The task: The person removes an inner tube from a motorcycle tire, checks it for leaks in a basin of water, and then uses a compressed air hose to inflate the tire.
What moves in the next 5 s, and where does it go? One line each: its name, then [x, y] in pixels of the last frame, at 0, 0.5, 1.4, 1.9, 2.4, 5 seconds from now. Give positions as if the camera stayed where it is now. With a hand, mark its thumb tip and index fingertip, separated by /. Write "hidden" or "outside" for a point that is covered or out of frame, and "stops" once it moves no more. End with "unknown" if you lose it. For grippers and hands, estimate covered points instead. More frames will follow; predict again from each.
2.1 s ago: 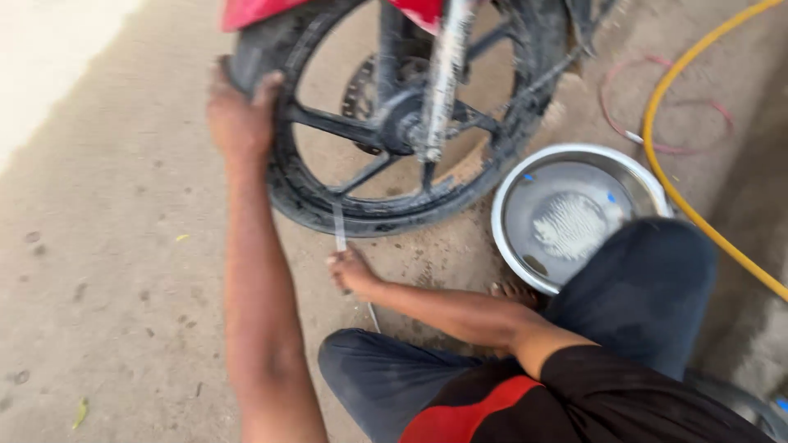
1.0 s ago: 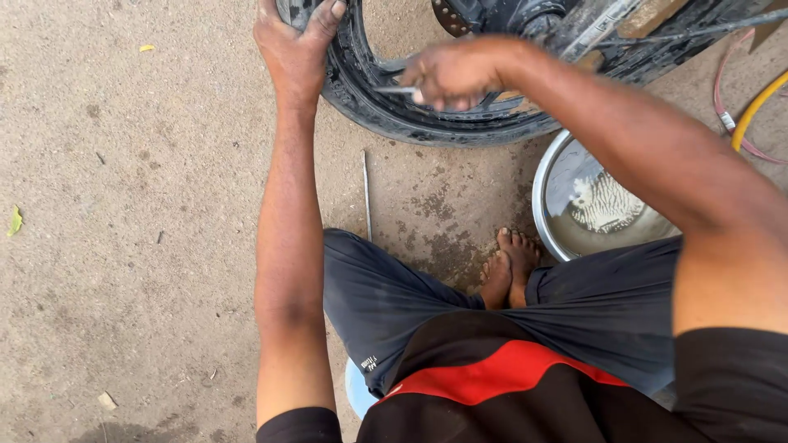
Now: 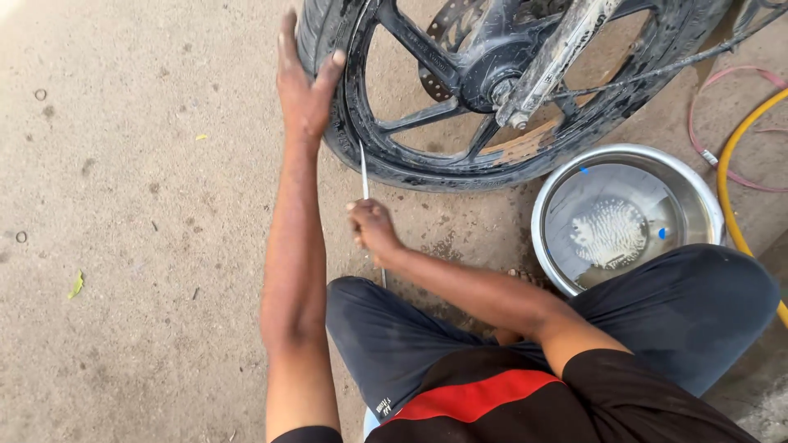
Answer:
metal tire lever: [364, 182] [340, 169] [407, 129] [398, 136] [368, 171] [459, 184]
motorcycle front wheel with tire: [492, 71] [497, 86] [484, 76] [479, 77] [476, 79] hidden
left hand: [345, 54]/[287, 15] [371, 21]/outside [357, 75]/[295, 52] [354, 83]/[305, 54] [349, 66]/[316, 66] unknown
right hand: [354, 209]/[356, 212] [315, 209]/[315, 208] [427, 131]/[423, 118] [417, 135]/[409, 135] [369, 192]/[367, 175] [472, 195]/[460, 186]

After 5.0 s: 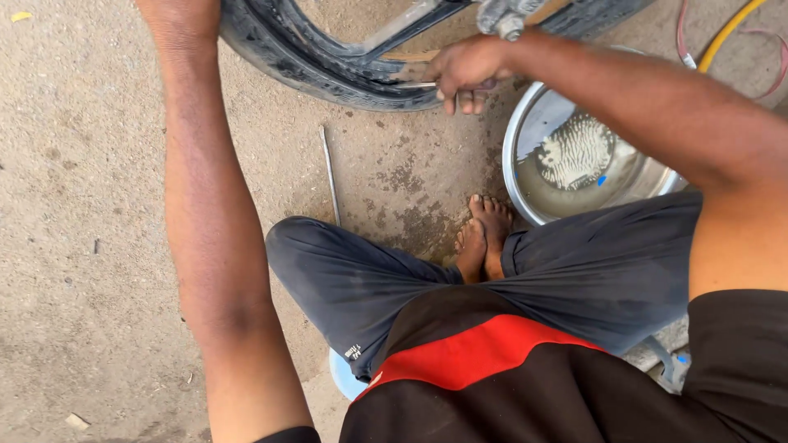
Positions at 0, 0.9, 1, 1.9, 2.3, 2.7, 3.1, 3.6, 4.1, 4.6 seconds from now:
metal tire lever: [421, 85] [400, 111] [394, 113] [397, 126] [445, 64] [566, 53] [611, 28] outside outside outside
right hand: [436, 98]/[422, 88] [404, 140]/[404, 109] [397, 144]/[401, 113] [391, 155]/[392, 137] [468, 84]/[461, 78] [563, 95]/[564, 83] [613, 49]/[613, 38] [674, 15]/outside [747, 20]/outside outside

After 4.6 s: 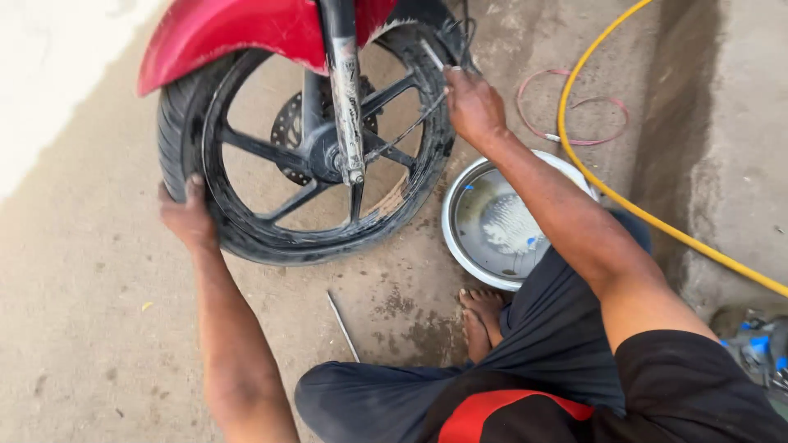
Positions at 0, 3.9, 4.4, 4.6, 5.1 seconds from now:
metal tire lever: [436, 59] [332, 269] [370, 284] [364, 271] outside
motorcycle front wheel with tire: [310, 145] hidden hidden [298, 180] [308, 99]
right hand: [447, 89]/[446, 73] [333, 291]/[327, 271] [374, 294]/[378, 291] [387, 277]/[386, 268] outside

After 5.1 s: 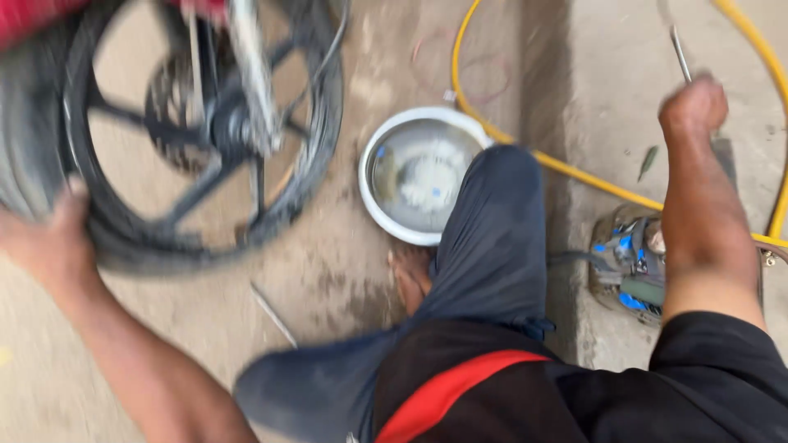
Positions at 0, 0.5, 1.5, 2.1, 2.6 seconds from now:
motorcycle front wheel with tire: [191, 117] [212, 145] [212, 246] [157, 278] [161, 298]
left hand: [84, 196]/outside [162, 200]/[76, 208] [146, 230]/[116, 246] [128, 290]/[24, 323] [160, 368]/[136, 379]
right hand: [686, 84]/[699, 75] [415, 93]/[411, 47] [157, 258]/[144, 247] [280, 211]/[275, 212] [252, 211]/[251, 212]

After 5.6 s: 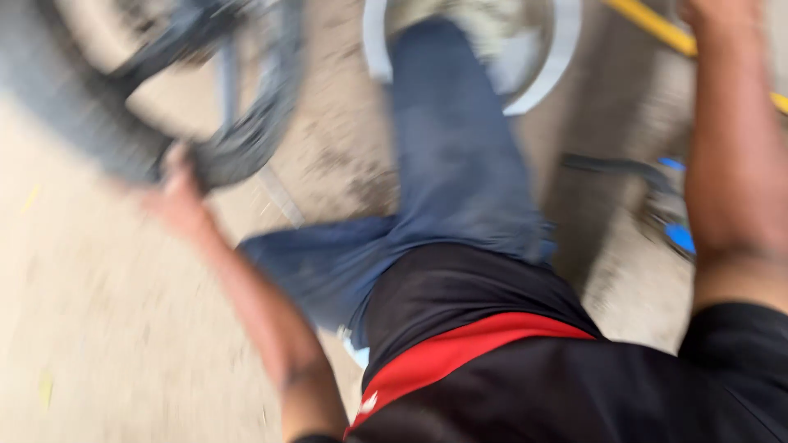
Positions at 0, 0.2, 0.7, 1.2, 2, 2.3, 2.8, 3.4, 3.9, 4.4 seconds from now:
motorcycle front wheel with tire: [154, 62] [220, 81] [170, 85] [169, 84] [168, 86] [167, 84] [170, 81] stops
green-handled valve tool: hidden hidden [230, 116] [223, 114] [236, 125] [234, 118] [208, 90] [200, 94] stops
left hand: [184, 150]/[113, 176] [222, 122]/[132, 131] [196, 141]/[108, 164] [192, 138]/[112, 160] [194, 143]/[111, 167] stops

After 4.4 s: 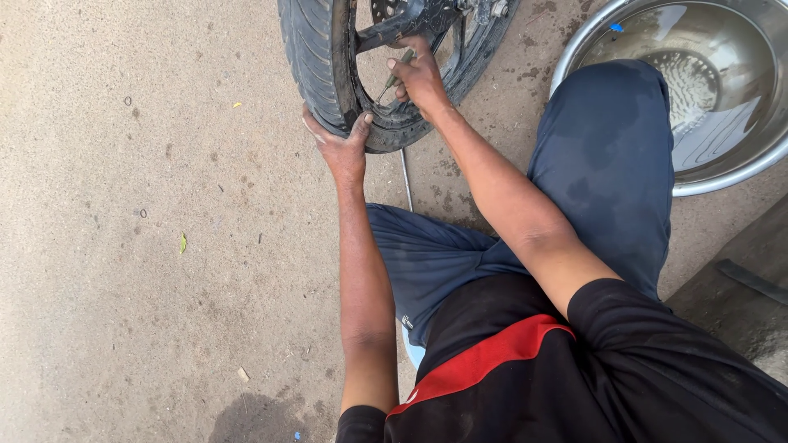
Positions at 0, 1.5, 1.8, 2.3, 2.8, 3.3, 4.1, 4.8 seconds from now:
motorcycle front wheel with tire: [385, 52] [402, 45] [395, 59] stops
green-handled valve tool: [395, 74] [395, 85] [400, 86] [398, 92] [396, 85] [395, 90] stops
left hand: [376, 115]/[303, 105] [379, 122]/[310, 122] [380, 125]/[311, 123] [380, 127]/[309, 126] stops
right hand: [391, 63]/[399, 46] [398, 69]/[398, 56] [400, 70]/[403, 62] [401, 71]/[402, 58] [391, 70]/[392, 61] stops

